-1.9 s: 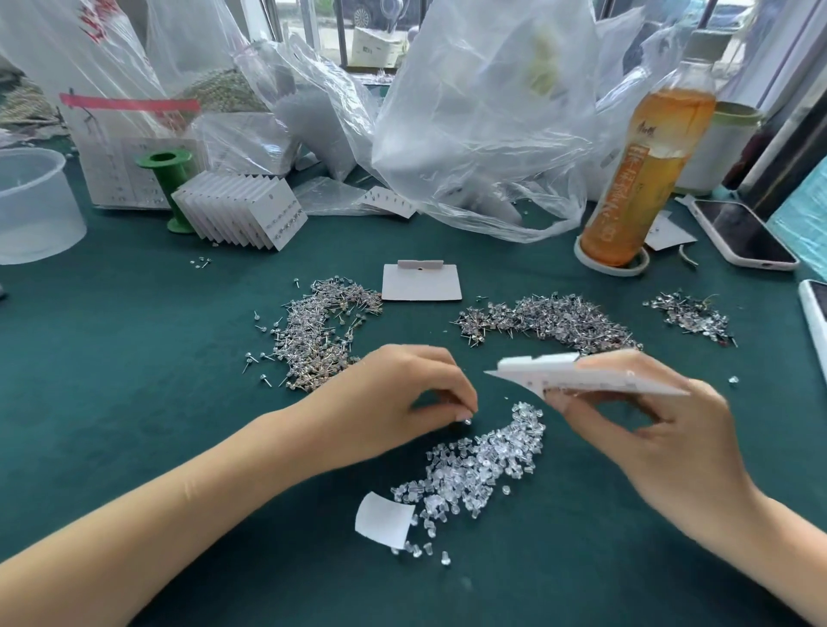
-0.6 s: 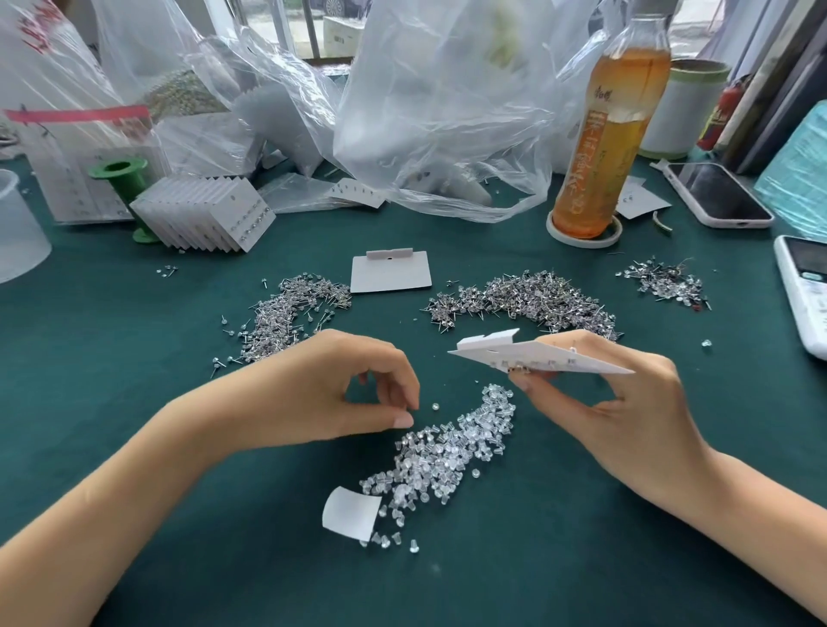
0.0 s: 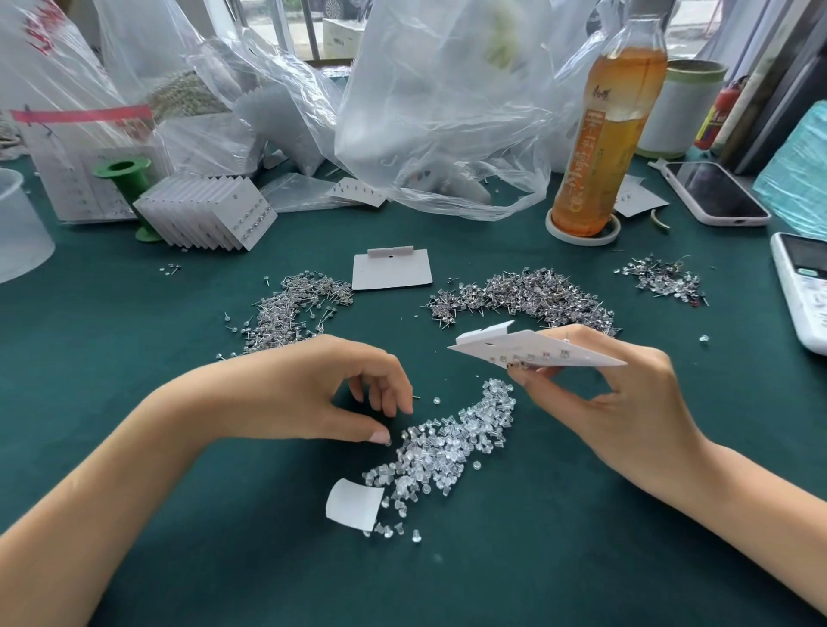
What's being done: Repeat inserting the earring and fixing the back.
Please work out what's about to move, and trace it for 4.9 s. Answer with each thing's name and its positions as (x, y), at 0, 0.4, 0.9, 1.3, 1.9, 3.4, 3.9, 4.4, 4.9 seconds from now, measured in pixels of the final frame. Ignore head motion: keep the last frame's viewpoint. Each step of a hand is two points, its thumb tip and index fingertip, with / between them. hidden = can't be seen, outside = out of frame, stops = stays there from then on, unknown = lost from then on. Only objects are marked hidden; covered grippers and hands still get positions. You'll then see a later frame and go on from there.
white earring display card with studs: (535, 350) (533, 351) (493, 485) (475, 514) (471, 514) (465, 501) stops
clear plastic earring back: hidden (392, 430) (415, 395) (451, 418) (451, 421) hidden hidden hidden hidden
left hand: (394, 438)/(415, 413) (393, 435)/(401, 428) (411, 399)/(410, 390) (446, 425)/(447, 414) (445, 423)/(456, 418) (446, 416)/(454, 403) (457, 414)/(461, 400) (458, 422)/(460, 400) (463, 429)/(462, 409)
right hand: (515, 371)/(509, 349) (515, 373)/(507, 350) (504, 407)/(496, 422) (491, 420)/(469, 438) (488, 420)/(468, 441) (494, 410)/(468, 434) (494, 412)/(466, 429) stops

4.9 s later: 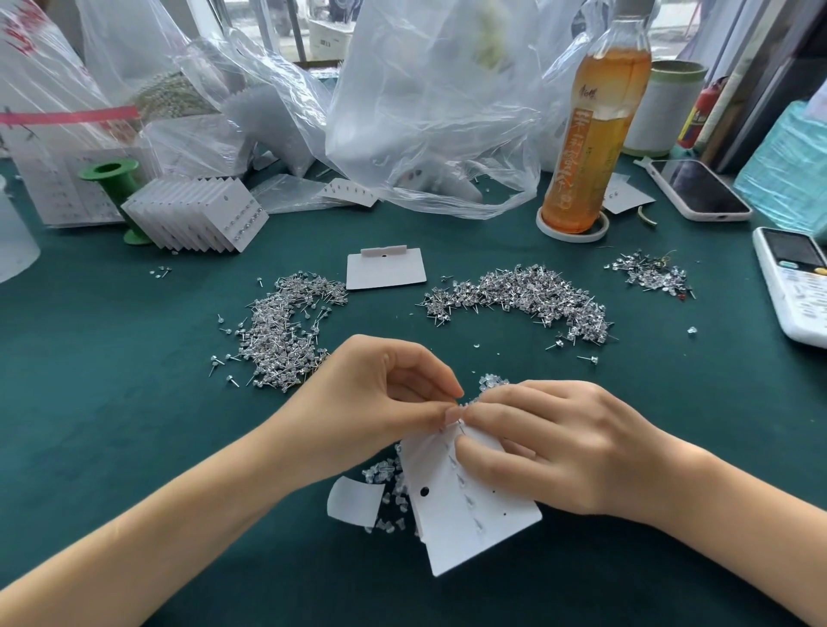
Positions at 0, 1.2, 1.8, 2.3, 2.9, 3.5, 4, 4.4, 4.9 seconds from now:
white earring display card with studs: (468, 496) (471, 482) (468, 487) (467, 484) (497, 379) (494, 376) (496, 377) (492, 400) (469, 454)
clear plastic earring back: hidden hidden hidden hidden hidden (399, 432) (409, 401) (415, 394) (461, 389)
left hand: (462, 423)/(461, 403) (464, 412)/(465, 391) (465, 417)/(464, 399) (464, 417)/(465, 401) (395, 446)/(404, 442) (400, 434)/(397, 432) (403, 405)/(411, 399) (408, 396)/(418, 391) (457, 394)/(462, 384)
right hand: (488, 409)/(463, 424) (485, 405)/(470, 417) (489, 403)/(465, 419) (492, 405)/(469, 425) (498, 374)/(494, 369) (501, 368)/(495, 366) (503, 368)/(497, 366) (515, 374)/(494, 378) (491, 392)/(477, 410)

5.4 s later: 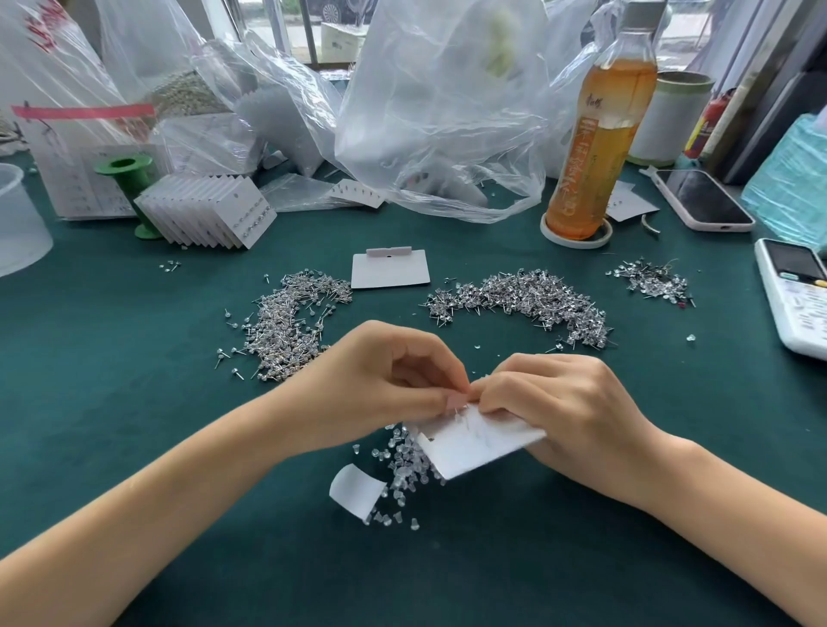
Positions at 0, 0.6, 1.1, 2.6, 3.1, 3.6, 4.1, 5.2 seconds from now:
white earring display card with studs: (476, 438) (470, 452) (480, 451) (480, 407) (473, 420) (479, 427) (483, 393) (456, 305)
left hand: (462, 405)/(470, 394) (459, 407)/(473, 405) (478, 404)/(492, 400) (483, 372)/(485, 362) (483, 376)/(487, 366) (485, 382)/(488, 372) (482, 303)/(486, 316) (461, 342)/(449, 260)
right hand: (500, 394)/(493, 404) (500, 395)/(499, 411) (512, 388)/(511, 411) (507, 369)/(509, 388) (502, 366)/(512, 401) (504, 366)/(518, 403) (517, 351)/(521, 383) (557, 296)/(558, 292)

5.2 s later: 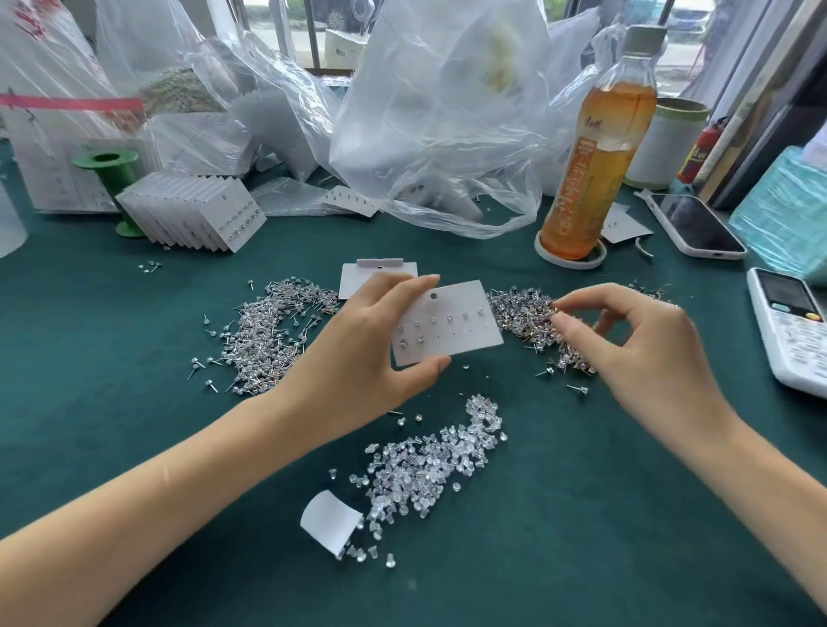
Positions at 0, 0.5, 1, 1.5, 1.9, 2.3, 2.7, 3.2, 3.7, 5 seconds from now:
white earring display card with studs: (446, 323) (449, 335) (461, 354) (478, 369) (478, 368) (480, 365) (467, 357) (471, 365) (479, 372) (480, 356)
silver stud earring: (547, 372) (538, 359) (524, 340) (483, 380) (479, 381) (479, 379) (465, 366) (468, 375) (478, 383) (479, 367)
silver stud earring: hidden hidden hidden hidden hidden hidden (544, 364) (537, 341) (501, 379) (499, 366)
left hand: (450, 362)/(440, 276) (454, 373)/(451, 286) (468, 394)/(468, 302) (488, 415)/(487, 309) (491, 410)/(486, 309) (488, 405)/(481, 306) (484, 395)/(466, 303) (481, 404)/(473, 308) (488, 414)/(485, 312) (490, 401)/(480, 293)
right hand: (551, 318)/(551, 314) (540, 358)/(546, 357) (530, 338)/(534, 334) (487, 385)/(495, 379) (485, 384)/(486, 378) (512, 355)/(504, 344) (551, 360)/(555, 360) (540, 347)/(541, 340) (509, 378)/(507, 372) (500, 356)/(517, 314)

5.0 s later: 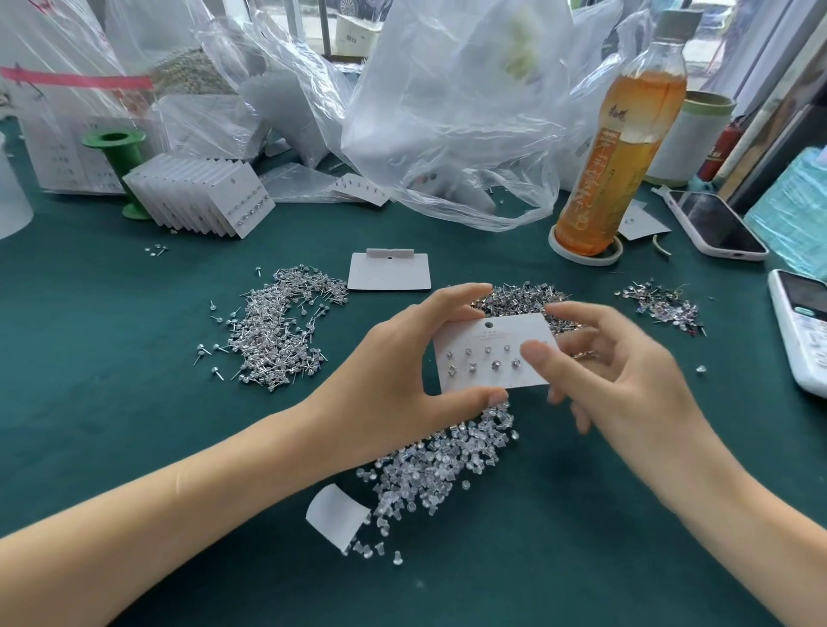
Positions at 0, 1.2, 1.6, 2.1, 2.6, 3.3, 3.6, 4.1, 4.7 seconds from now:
white earring display card with studs: (496, 353) (567, 323) (559, 327) (565, 328) (493, 473) (490, 479) (488, 480) (485, 482) (481, 382)
clear plastic earring back: hidden hidden (480, 404) (478, 368) (501, 415) (495, 434) (495, 431) (491, 433) (495, 354)
left hand: (505, 400)/(497, 287) (467, 388)/(475, 382) (475, 400)/(486, 396) (471, 375)/(476, 373) (502, 406)/(502, 411) (500, 422)/(502, 429) (497, 421)/(498, 428) (488, 427)/(493, 426) (494, 350)/(497, 350)
right hand: (520, 353)/(535, 310) (561, 343)/(577, 310) (552, 345)/(568, 313) (546, 348)/(584, 318) (509, 440)/(496, 443) (506, 443)/(493, 447) (507, 441)/(492, 444) (507, 439)/(488, 445) (520, 352)/(494, 362)

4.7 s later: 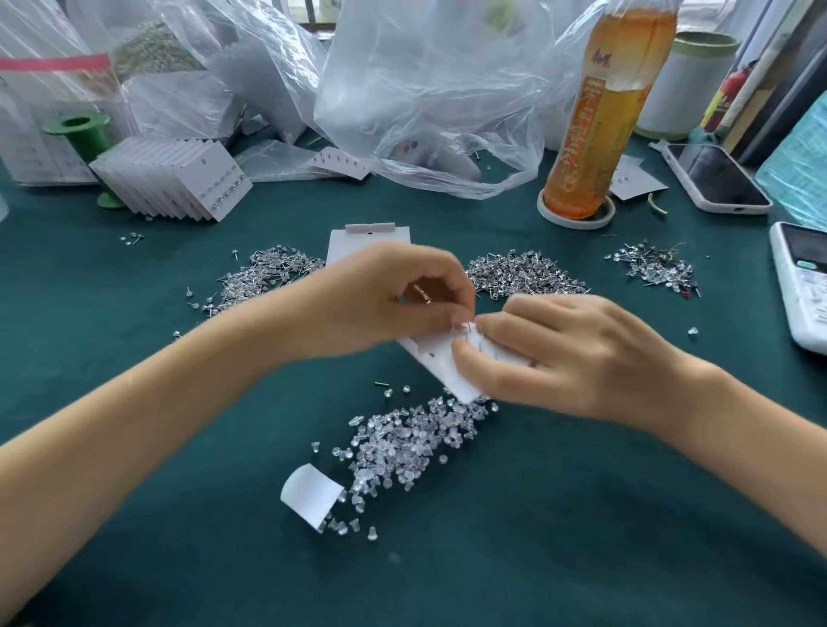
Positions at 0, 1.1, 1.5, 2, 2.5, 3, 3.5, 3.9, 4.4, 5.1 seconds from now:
white earring display card with studs: (455, 354) (441, 349) (441, 360) (442, 356) (441, 358) (490, 302) (484, 311) (495, 296) (517, 277) (520, 263)
silver stud earring: hidden hidden hidden hidden hidden hidden (484, 324) (495, 312) (508, 292) (503, 288)
clear plastic earring back: hidden hidden hidden hidden hidden hidden hidden hidden (470, 368) (461, 336)
left hand: (468, 320)/(470, 320) (450, 318)/(455, 321) (451, 327)/(454, 329) (450, 321)/(452, 326) (449, 332)/(453, 334) (462, 280)/(474, 298) (460, 292)/(469, 313) (438, 254)/(453, 291) (466, 367)/(473, 358) (448, 341)/(458, 331)
right hand: (495, 321)/(465, 332) (487, 314)/(451, 333) (480, 319)/(451, 334) (479, 319)/(453, 334) (478, 318)/(451, 329) (484, 320)/(482, 286) (501, 311)/(477, 304) (511, 308)/(497, 282) (526, 289)/(524, 268) (517, 285)/(539, 256)

